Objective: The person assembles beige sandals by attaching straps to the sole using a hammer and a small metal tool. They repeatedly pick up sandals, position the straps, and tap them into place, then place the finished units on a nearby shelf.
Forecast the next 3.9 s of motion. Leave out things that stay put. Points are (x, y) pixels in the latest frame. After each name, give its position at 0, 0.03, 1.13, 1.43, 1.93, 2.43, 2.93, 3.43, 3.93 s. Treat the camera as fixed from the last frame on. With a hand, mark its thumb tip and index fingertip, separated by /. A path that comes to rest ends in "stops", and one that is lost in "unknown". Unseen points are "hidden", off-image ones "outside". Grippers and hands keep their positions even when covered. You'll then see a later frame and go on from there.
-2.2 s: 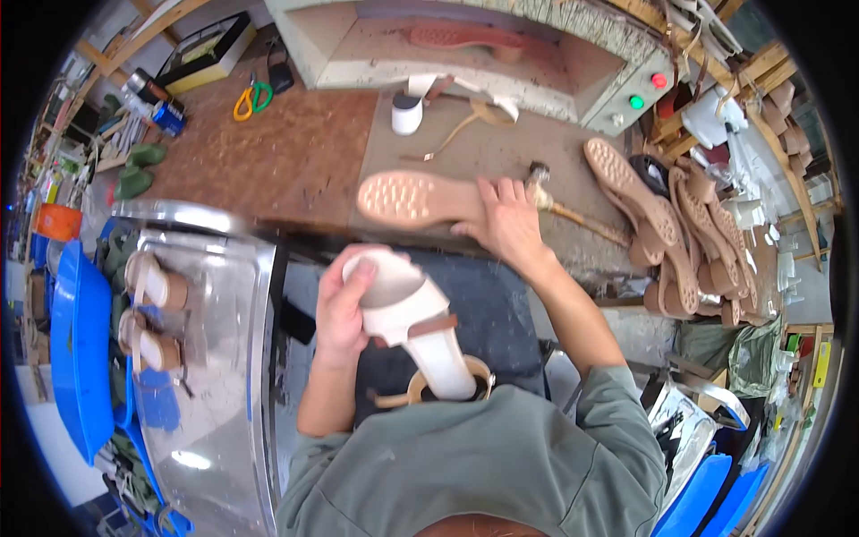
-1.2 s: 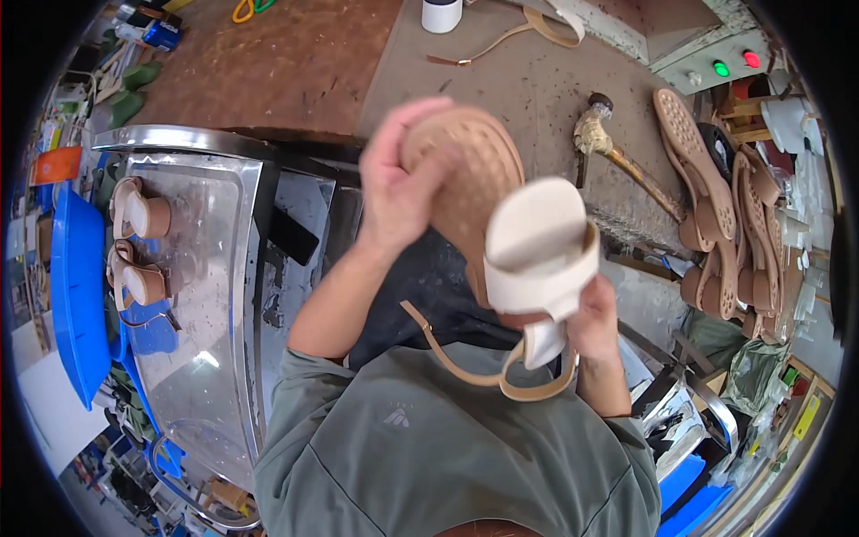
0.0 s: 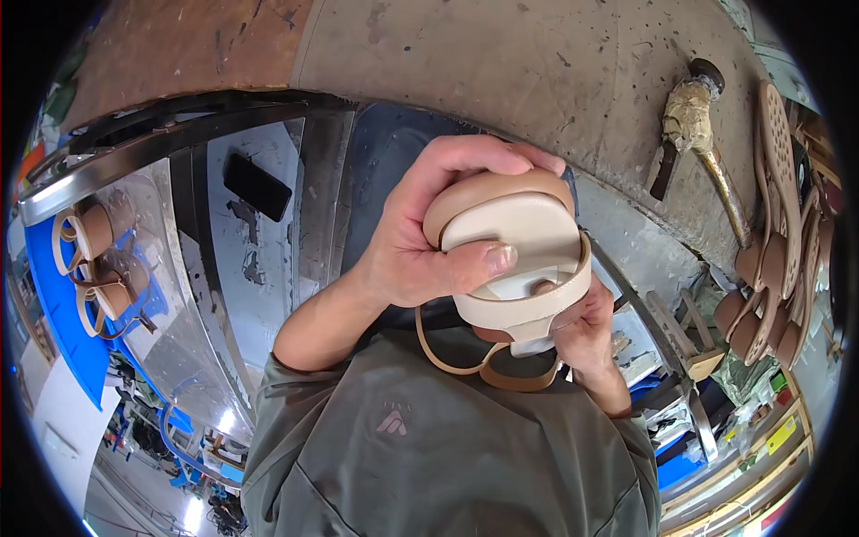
cream strapped sandal upper: (521, 275) (522, 275) (512, 309) (500, 297) (524, 307) (565, 305) (507, 377) (585, 420) (497, 435)
tan block-heel sole: (494, 199) (495, 199) (488, 254) (486, 241) (509, 239) (545, 244) (503, 333) (568, 377) (460, 405)
left hand: (508, 258)/(520, 158) (508, 259)/(518, 161) (526, 295)/(544, 219) (517, 280)/(528, 223) (541, 315)/(564, 228) (532, 301)/(518, 256) (509, 401)/(524, 367) (356, 309)/(477, 269) (390, 417)/(472, 321)
right hand: (547, 291)/(538, 265) (547, 292)/(538, 266) (526, 310)/(517, 287) (516, 309)/(515, 280) (543, 307)/(540, 283) (553, 308)/(578, 263) (523, 354)/(523, 325) (649, 411)/(646, 363) (468, 420)/(539, 402)

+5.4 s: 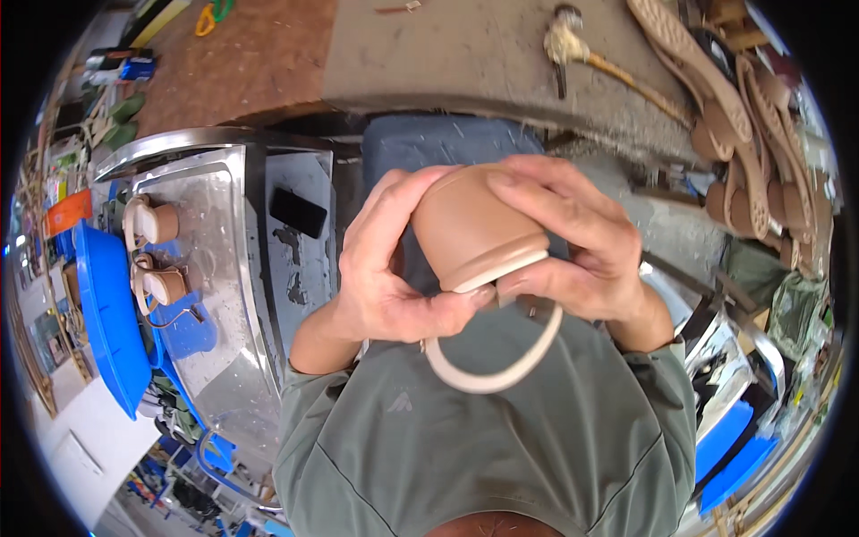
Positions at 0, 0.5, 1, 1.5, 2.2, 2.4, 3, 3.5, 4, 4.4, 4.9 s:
cream strapped sandal upper: (499, 289) (490, 334) (466, 339) (491, 319) (524, 290) (516, 296) (466, 266) (418, 284) (428, 286) (447, 292) (463, 286)
tan block-heel sole: (476, 228) (470, 265) (465, 250) (468, 231) (516, 250) (512, 254) (495, 286) (466, 285) (473, 289) (497, 299) (507, 288)
left hand: (481, 296)/(452, 167) (453, 347)/(457, 169) (441, 311)/(455, 244) (471, 289)/(493, 261) (488, 339)/(478, 306) (490, 330)/(472, 307) (476, 285)/(473, 240) (434, 300)/(429, 232) (444, 301)/(432, 221) (477, 343)/(449, 215) (469, 301)/(477, 235)
right hand: (510, 292)/(505, 169) (503, 314)/(490, 220) (512, 260)/(447, 167) (502, 286)/(446, 172) (585, 173)/(550, 122) (577, 174)/(554, 121) (532, 157)/(504, 111) (466, 290)/(477, 310) (478, 331)/(498, 323) (504, 360)/(504, 357) (534, 244)/(485, 188)

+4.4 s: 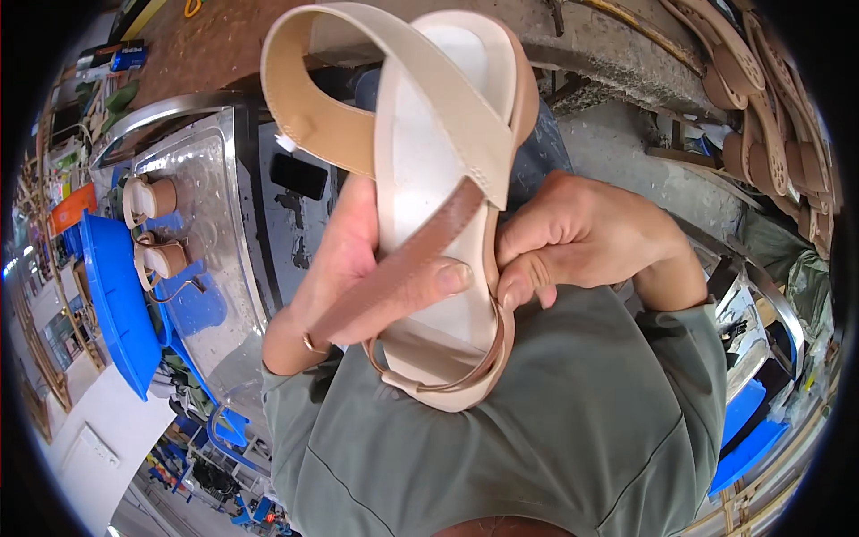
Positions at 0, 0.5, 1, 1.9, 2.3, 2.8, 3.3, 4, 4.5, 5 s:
cream strapped sandal upper: (432, 222) (449, 212) (442, 238) (492, 296) (468, 303) (461, 253) (418, 230) (448, 250) (479, 239) (448, 244)
tan block-heel sole: (491, 228) (501, 212) (525, 164) (472, 217) (438, 223) (422, 180) (473, 207) (488, 207) (508, 176) (481, 210)
left hand: (467, 276)/(432, 139) (455, 226)/(465, 158) (462, 232)/(474, 163) (421, 271)/(486, 184) (431, 306)/(491, 189) (400, 199)/(482, 142) (357, 201)/(349, 79) (467, 234)/(399, 80) (482, 223)/(476, 92) (465, 237)/(389, 75)
right hand: (503, 301)/(505, 301) (526, 153)/(470, 106) (503, 258)/(459, 47) (515, 269)/(452, 117) (475, 299)/(422, 182) (452, 195)/(421, 120) (540, 206)/(507, 232) (519, 237)/(522, 247) (521, 201)/(540, 218) (514, 263)/(507, 265)

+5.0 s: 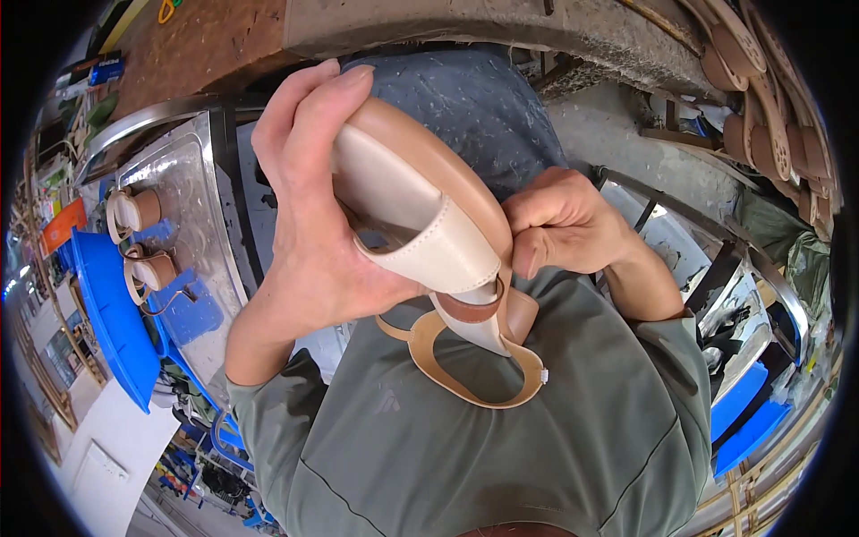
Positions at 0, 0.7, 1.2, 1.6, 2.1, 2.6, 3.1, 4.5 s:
cream strapped sandal upper: (436, 248) (433, 264) (424, 248) (508, 284) (501, 262) (466, 299) (443, 310) (380, 106)
tan block-heel sole: (472, 208) (463, 213) (460, 216) (513, 230) (430, 217) (400, 209) (371, 244) (344, 52)
left hand: (456, 237)/(354, 60) (456, 234)/(324, 60) (452, 247)/(321, 83) (437, 358)/(453, 43) (367, 161)/(539, 125) (324, 191)/(519, 87) (271, 186)/(465, 51) (361, 149)/(383, 83)
right hand: (512, 266)/(504, 266) (496, 283)/(496, 271) (495, 304)/(488, 292) (552, 203)/outside (487, 210)/(447, 60) (443, 250)/(429, 2) (425, 255)/(333, 66) (564, 99)/(605, 43)

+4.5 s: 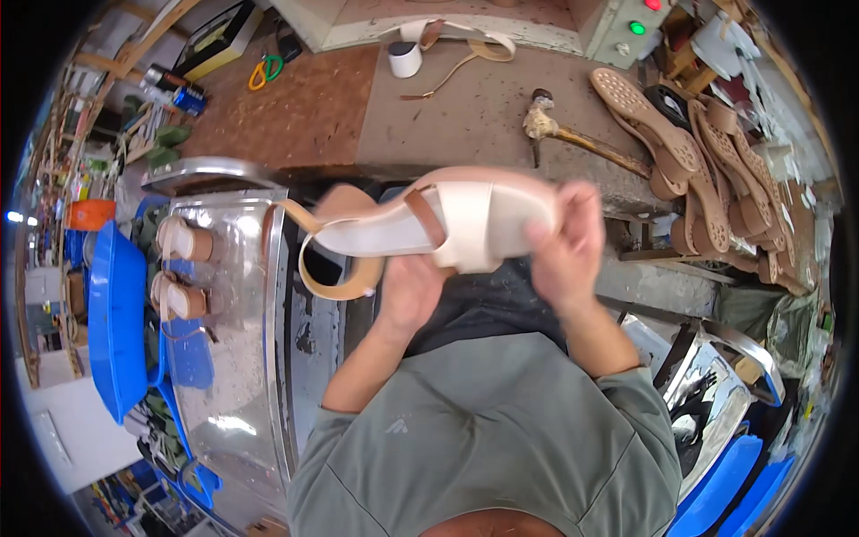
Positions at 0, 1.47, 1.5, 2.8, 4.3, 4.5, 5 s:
cream strapped sandal upper: (436, 224) (385, 291) (383, 290) (422, 296) (393, 313) stops
tan block-heel sole: (423, 188) (409, 288) (409, 286) (454, 290) (427, 317) (425, 313) (432, 318)
hammer with tape-wrapped head: (557, 132) (557, 132) (534, 129) (517, 310) (529, 342) (521, 356) (489, 385)
left hand: (416, 249)/(431, 211) (404, 287)/(406, 261) (397, 275)/(401, 258) (427, 307)/(441, 257) (423, 368)/(402, 253) (433, 368)/(393, 254) (439, 383)/(395, 259)
right hand: (529, 227)/(554, 195) (540, 147)/(526, 124) (551, 144)/(529, 116) (534, 353)/(524, 315) (554, 398)/(535, 352) (541, 415)/(530, 369) (514, 433)/(510, 424)

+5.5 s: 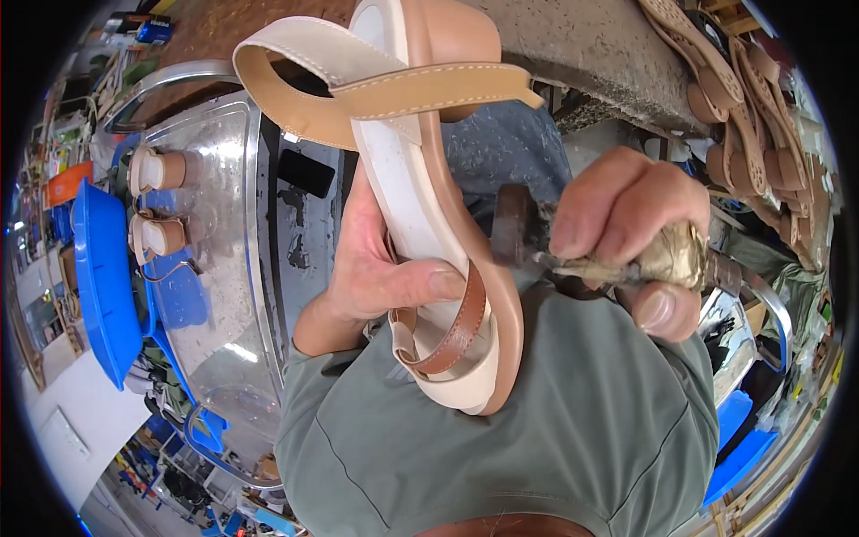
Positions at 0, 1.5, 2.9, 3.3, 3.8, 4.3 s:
cream strapped sandal upper: (419, 222) (403, 49) (376, 127) (360, 136) (368, 156) (398, 121)
tan block-heel sole: (460, 215) (409, 71) (460, 115) (460, 111) (476, 107) (469, 87)
hammer with tape-wrapped head: (638, 255) outside (590, 169) (582, 205) (637, 203) (628, 121)
left hand: (453, 282)/(422, 140) (322, 143)/(377, 54) (429, 157)/(424, 103) (449, 191)/(417, 111) (465, 199)/(419, 104) (456, 168)/(391, 86)
right hand: (640, 338)/(623, 257) (508, 144)/(565, 58) (594, 259)/(614, 177) (558, 263)/(589, 210) (625, 281)/(658, 210) (566, 108)/(565, 63)

